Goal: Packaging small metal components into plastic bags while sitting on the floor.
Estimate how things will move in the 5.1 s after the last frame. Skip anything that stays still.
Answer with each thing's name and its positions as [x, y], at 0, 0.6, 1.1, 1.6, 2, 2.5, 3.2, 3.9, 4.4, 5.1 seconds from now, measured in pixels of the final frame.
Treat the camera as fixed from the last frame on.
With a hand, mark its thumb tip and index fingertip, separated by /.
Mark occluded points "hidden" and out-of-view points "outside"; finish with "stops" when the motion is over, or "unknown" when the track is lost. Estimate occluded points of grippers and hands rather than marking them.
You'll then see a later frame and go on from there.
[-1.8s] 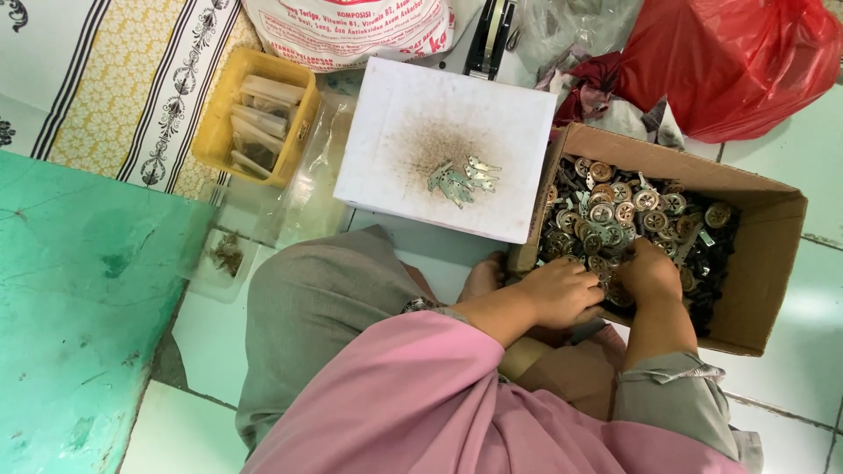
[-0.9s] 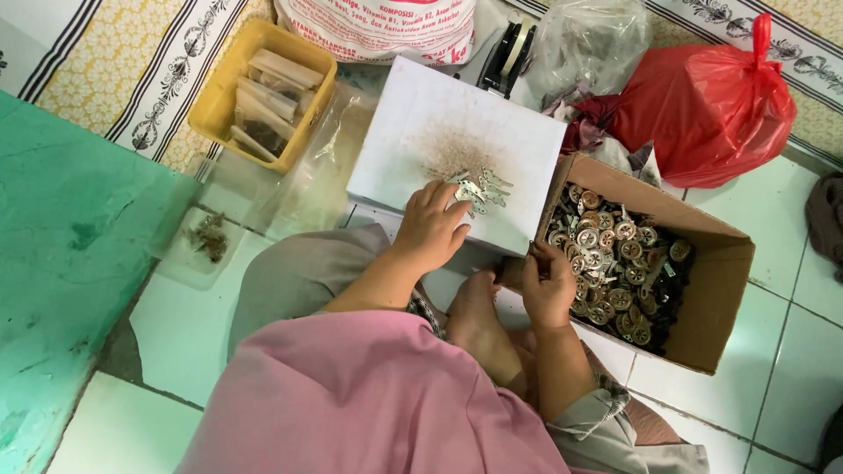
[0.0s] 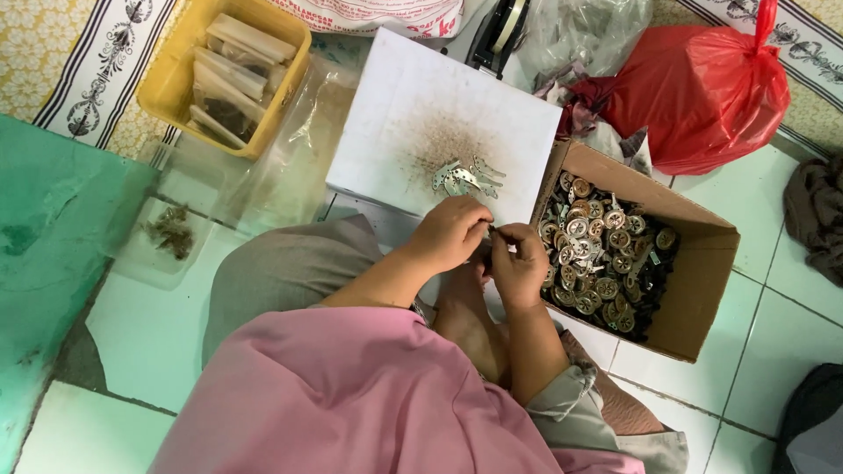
small dark metal piece: [490, 228] [479, 211] [534, 241] [687, 266] hidden hidden hidden hidden hidden hidden
left hand: [485, 223]/[490, 220] [473, 224]/[484, 200] [477, 227]/[486, 202] [476, 228]/[486, 203] [476, 229]/[486, 204] [475, 232]/[484, 207] [476, 234]/[484, 211] [477, 234]/[483, 211] [470, 251]/[479, 231] [545, 266]/[558, 257]
right hand: [499, 232]/[503, 233] [487, 208]/[486, 202] [534, 244]/[536, 239] [682, 275]/[688, 267] [609, 272]/[611, 261] [570, 272]/[562, 263] [574, 270]/[572, 255] [570, 269]/[571, 254] [576, 272]/[573, 254] [575, 266]/[571, 245]

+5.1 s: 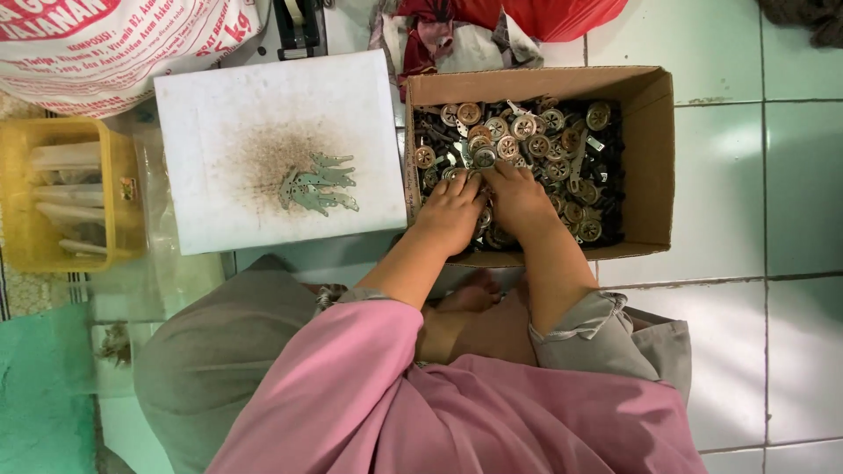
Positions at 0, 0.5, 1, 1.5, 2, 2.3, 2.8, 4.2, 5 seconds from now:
small flat metal piece: hidden hidden hidden hidden hidden hidden [449, 209] [310, 196] [352, 185]
left hand: [470, 212]/[479, 196] [467, 213]/[470, 210] [463, 241]/[459, 236] [460, 240]/[455, 235] [460, 244]/[454, 238] [459, 243]/[457, 237] [446, 221]/[446, 185] [303, 223]/[296, 209] [373, 216]/[368, 197]
right hand: [496, 200]/[487, 179] [489, 193]/[484, 179] [489, 195]/[482, 182] [484, 198]/[474, 186] [483, 182]/[469, 172] [479, 183]/[472, 180] [461, 218]/[465, 207] [335, 200]/[325, 193] [368, 187]/[354, 180]

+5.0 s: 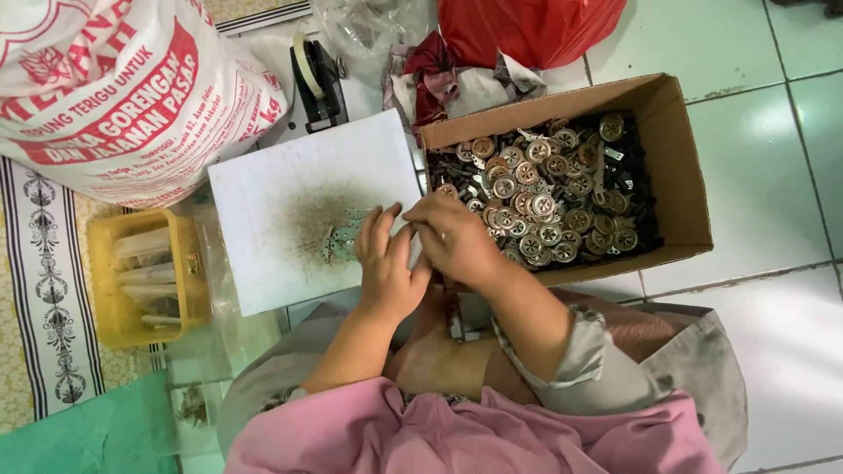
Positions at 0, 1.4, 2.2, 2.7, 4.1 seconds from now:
left hand: [424, 247]/[419, 230] [496, 221]/[496, 216] [486, 228]/[486, 220] [431, 330]/[438, 321] [290, 323]/[287, 313]
right hand: [419, 222]/[406, 217] [543, 143]/[540, 134] [534, 177]/[535, 166] [529, 221]/[519, 211] [281, 332]/[269, 305]

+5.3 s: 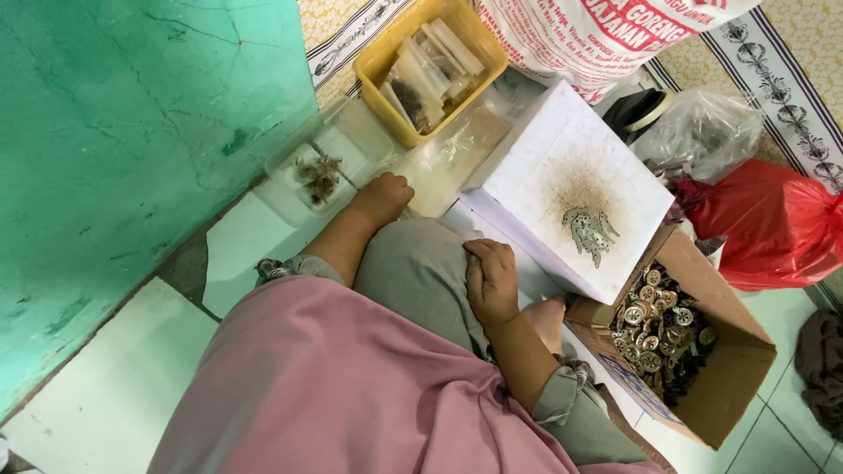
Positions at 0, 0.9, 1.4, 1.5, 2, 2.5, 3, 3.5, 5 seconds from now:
clear plastic bag: [441, 165] [576, 305] [617, 353] [622, 365] [630, 375] [631, 379] [619, 367] [615, 369] [627, 335]
left hand: [416, 180]/[414, 191] [578, 347]/[577, 358] [608, 385]/[630, 396] [611, 380]/[627, 388] [596, 383]/[606, 391] [603, 373]/[610, 378] [590, 334]/[596, 321] [546, 334]/[543, 318] [591, 377]/[601, 357]
right hand: [477, 258]/[467, 248] [554, 341]/[575, 325] [607, 398]/[604, 388] [607, 396]/[603, 387] [650, 405]/[648, 385] [611, 437]/[636, 395] [662, 401]/[668, 395] [693, 416]/[697, 416] [620, 384]/[626, 379]

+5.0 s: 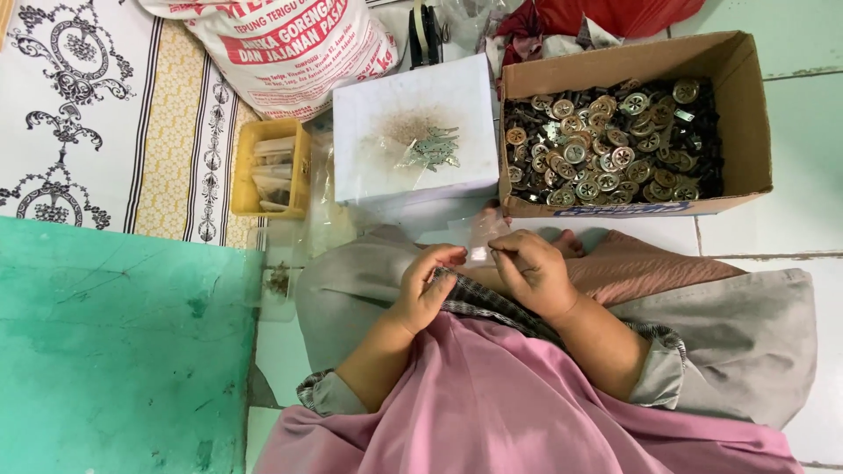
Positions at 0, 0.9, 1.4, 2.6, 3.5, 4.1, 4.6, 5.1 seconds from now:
clear plastic bag: [454, 217] [445, 226] [448, 226] [438, 209] [396, 172] [408, 179] [415, 186] [407, 189]
small bunch of flat metal parts: [441, 146] [441, 146] [441, 146] [441, 146] [441, 146] [467, 129] [459, 120] [447, 176]
left hand: [460, 271]/[464, 248] [453, 265]/[454, 263] [456, 261]/[454, 266] [457, 254]/[451, 252] [434, 196]/[428, 211] [452, 192]/[439, 205] [449, 192]/[456, 197] [446, 190]/[456, 185]
right hand: [498, 251]/[492, 244] [489, 261]/[491, 264] [490, 254]/[485, 256] [467, 278]/[471, 258] [460, 154]/[455, 159] [470, 119]/[465, 108] [472, 124]/[475, 119] [464, 172]/[456, 168]

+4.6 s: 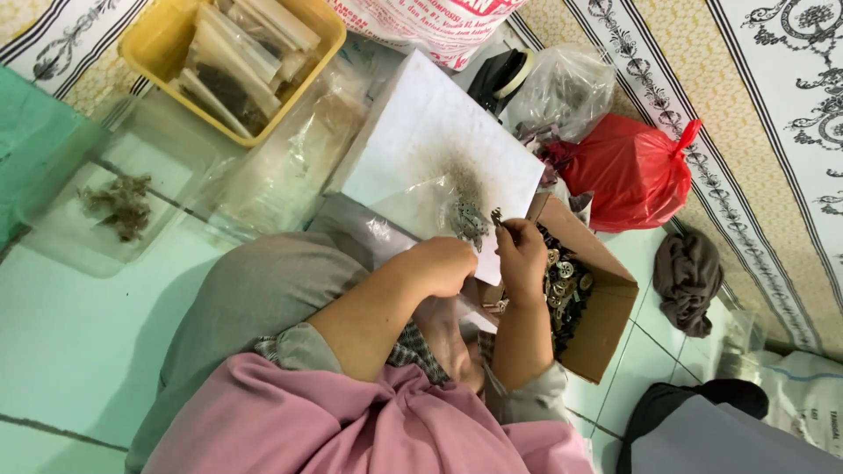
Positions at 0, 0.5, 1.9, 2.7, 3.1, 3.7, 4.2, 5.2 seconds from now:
clear plastic bag: [419, 230] [421, 236] [422, 234] [408, 238] [406, 238] [407, 253] [400, 249] [406, 239]
small bunch of flat metal parts: [497, 217] [488, 283] hidden hidden hidden hidden hidden hidden
small flat metal piece: hidden hidden hidden [532, 253] [487, 292] [529, 267] hidden hidden
left hand: [453, 274]/[454, 282] [465, 282]/[471, 281] [480, 283]/[486, 289] [471, 276]/[476, 281] [466, 276]/[477, 283] [490, 299]/[511, 299] [485, 294]/[502, 288] [480, 275]/[491, 278]
right hand: [502, 231]/[503, 226] [500, 291]/[498, 283] [502, 242]/[506, 234] [533, 261]/[533, 252] [492, 300]/[492, 291] [536, 290]/[536, 274] [601, 300]/[577, 284] [539, 288]/[532, 279]

